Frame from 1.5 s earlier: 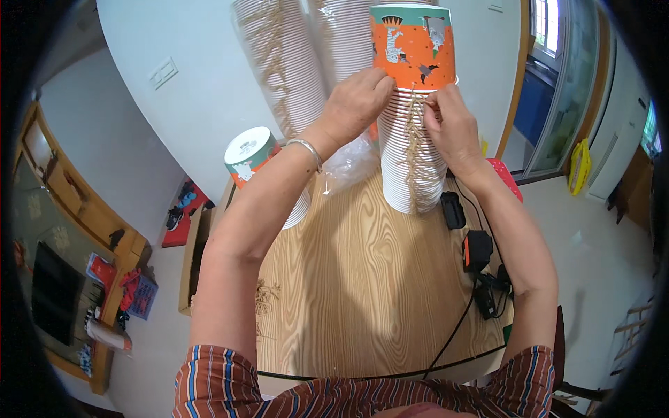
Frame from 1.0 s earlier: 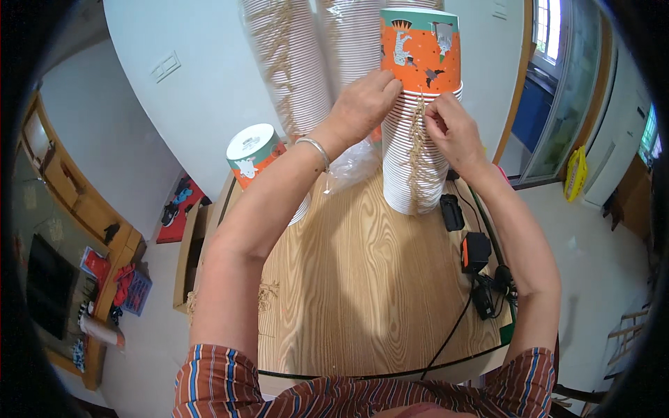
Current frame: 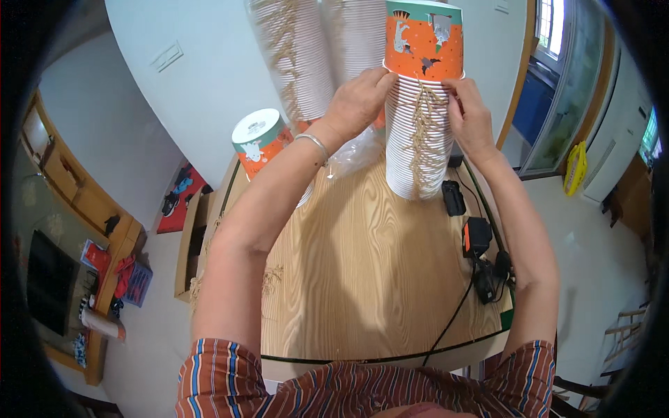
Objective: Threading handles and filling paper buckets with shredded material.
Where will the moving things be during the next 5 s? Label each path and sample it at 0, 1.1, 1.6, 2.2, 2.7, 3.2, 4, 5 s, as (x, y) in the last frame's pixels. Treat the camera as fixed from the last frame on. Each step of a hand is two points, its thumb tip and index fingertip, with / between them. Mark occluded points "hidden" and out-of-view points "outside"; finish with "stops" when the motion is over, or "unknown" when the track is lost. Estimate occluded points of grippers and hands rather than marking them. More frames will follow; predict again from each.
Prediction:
orange Halloween paper bucket: (260, 139) (260, 139) (260, 147) (224, 113) (250, 213) (316, 245) (316, 230) (325, 272)
left hand: (384, 91)/(395, 76) (257, 159)/(238, 146) (264, 156)/(249, 135) (226, 117)/(213, 93) (228, 212)/(264, 196) (277, 274)/(307, 277) (268, 309)/(282, 302) (284, 312)/(293, 307)
right hand: (453, 95)/(449, 83) (312, 172)/(317, 142) (271, 156)/(291, 122) (238, 118)/(266, 70) (325, 242)/(281, 197) (339, 207)/(348, 203) (343, 204)/(347, 211) (307, 248)/(302, 254)

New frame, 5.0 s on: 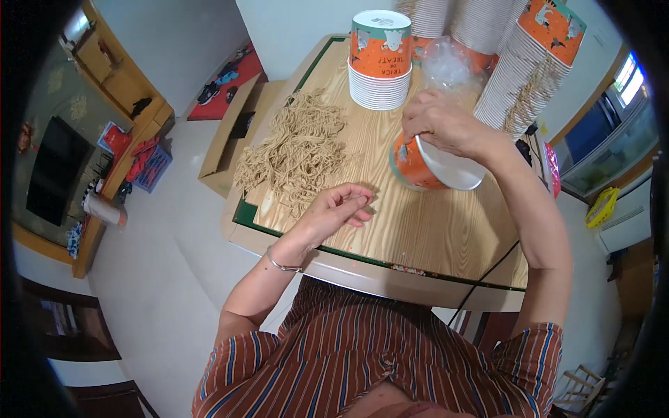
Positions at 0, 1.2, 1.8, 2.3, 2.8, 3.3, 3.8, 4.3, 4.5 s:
orange Halloween paper bucket: (434, 163) (420, 149) stops
piece of tan twine: hidden hidden (318, 179) (366, 152) (405, 143) (422, 107) (401, 155) (410, 149) (412, 150)
left hand: (364, 199)/(372, 197) (306, 199)/(305, 188) (313, 185)/(311, 181) (359, 154)/(360, 151) (383, 155)/(380, 152) (364, 137)/(368, 136) (385, 127)/(385, 125) (403, 127)/(402, 122) (402, 133)/(400, 129)
right hand: (421, 135)/(413, 139) (341, 214)/(344, 211) (339, 193)/(340, 183) (356, 167)/(358, 137) (432, 138)/(416, 143) (498, 74)/(480, 73) (446, 116)/(445, 91) (413, 131)/(409, 124) (414, 134)/(416, 136)

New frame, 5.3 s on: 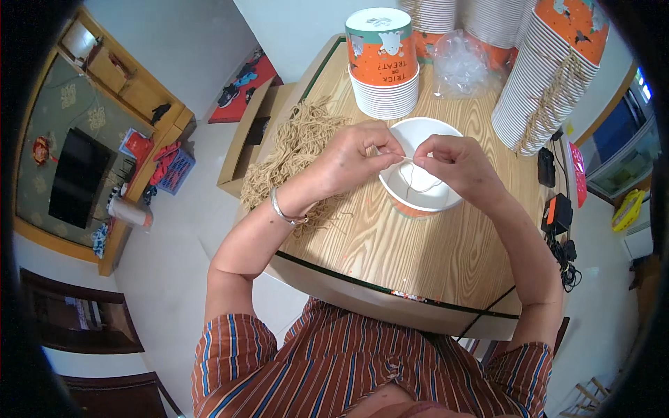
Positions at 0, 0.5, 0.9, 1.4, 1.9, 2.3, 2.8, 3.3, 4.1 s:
orange Halloween paper bucket: (422, 170) (422, 170) (422, 170) (422, 170) (422, 170) (424, 166) (423, 178) (427, 192) (426, 203)
piece of tan twine: (411, 176) (413, 173) (412, 172) (412, 172) (407, 175) (411, 175) (439, 179) (458, 178) (465, 143)
left hand: (397, 159)/(397, 158) (378, 136)/(381, 138) (397, 150)/(394, 165) (394, 157)/(395, 159) (398, 155)/(397, 156) (384, 174)/(392, 169) (396, 180)/(401, 172) (396, 180)/(407, 176) (391, 173)/(400, 169)
right hand: (421, 163)/(423, 164) (429, 158)/(430, 160) (427, 158)/(428, 161) (427, 158)/(426, 157) (412, 164)/(406, 147) (424, 173)/(429, 174) (450, 160)/(452, 160) (460, 148)/(461, 152) (460, 111)/(460, 113)

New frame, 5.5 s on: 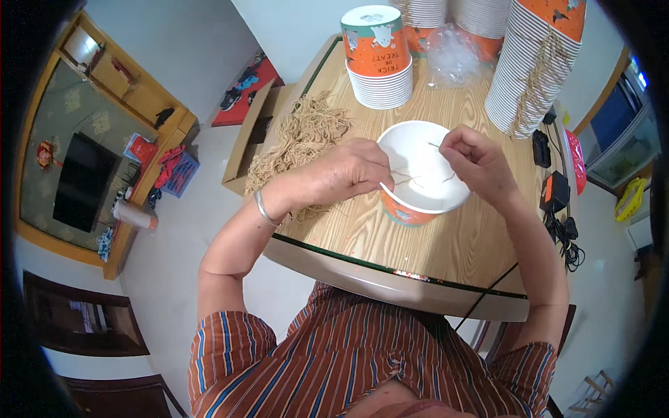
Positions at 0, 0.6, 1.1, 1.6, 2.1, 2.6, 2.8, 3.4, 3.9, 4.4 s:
orange Halloween paper bucket: (421, 172) (419, 168) (415, 167) (421, 178) (416, 183) (415, 184) (415, 184) (415, 182) (410, 163) (418, 182)
piece of tan twine: (443, 167) (403, 176) (411, 179) (393, 172) (398, 165) (397, 166) (397, 166) (399, 164) (384, 173) (383, 183)
left hand: (381, 192)/(390, 187) (377, 183)/(386, 176) (380, 175)/(386, 169) (367, 199)/(373, 191) (358, 209)/(364, 201) (356, 211)/(363, 203) (357, 211)/(363, 203) (357, 210)/(364, 202) (366, 197)/(374, 187) (370, 189)/(365, 179)
right hand: (445, 151)/(449, 153) (418, 181)/(421, 180) (416, 177)/(418, 180) (403, 198)/(407, 196) (395, 204)/(398, 205) (392, 208)/(398, 210) (392, 208)/(396, 211) (390, 208)/(392, 209) (386, 201)/(397, 199) (393, 191)/(402, 183)

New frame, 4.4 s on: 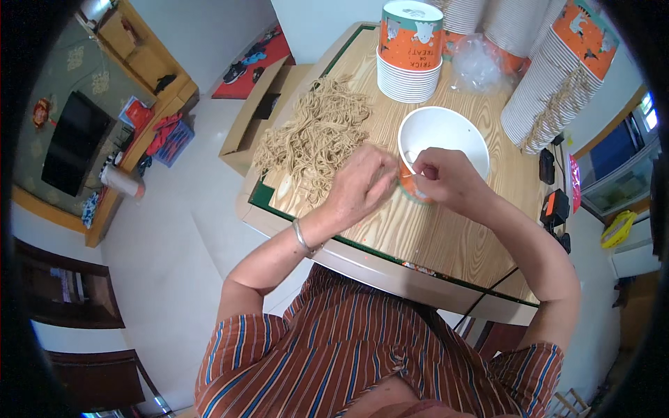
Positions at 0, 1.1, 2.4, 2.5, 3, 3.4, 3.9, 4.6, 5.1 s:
piece of tan twine: (408, 173) (409, 164) (409, 170) (409, 176) (416, 175) (407, 168) (410, 176) (415, 188) (416, 190)
left hand: (394, 177)/(391, 167) (405, 161)/(403, 156) (410, 165)/(408, 163) (411, 166)/(408, 162) (414, 160)/(416, 156) (419, 163)/(420, 162) (423, 167)/(424, 163) (406, 194)/(411, 185) (408, 198)/(415, 190)
right hand: (416, 182)/(424, 176) (411, 180)/(415, 178) (407, 189)/(409, 192) (415, 184)/(415, 184) (422, 182)/(427, 174) (422, 197)/(407, 176) (417, 198)/(411, 178) (416, 182)/(425, 188) (416, 181)/(419, 184)

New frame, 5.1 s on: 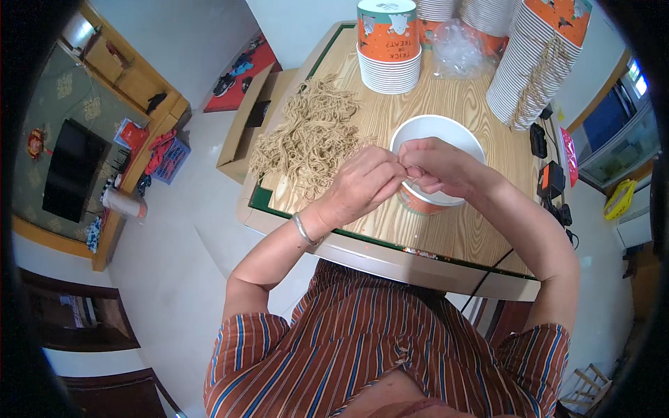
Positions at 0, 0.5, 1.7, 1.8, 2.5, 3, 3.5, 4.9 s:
left hand: (399, 184)/(405, 174) (398, 187)/(408, 179) (391, 185)/(391, 177) (390, 184)/(389, 177) (390, 176)/(389, 175) (388, 173)/(389, 170) (390, 172)/(391, 167) (389, 178)/(389, 176)

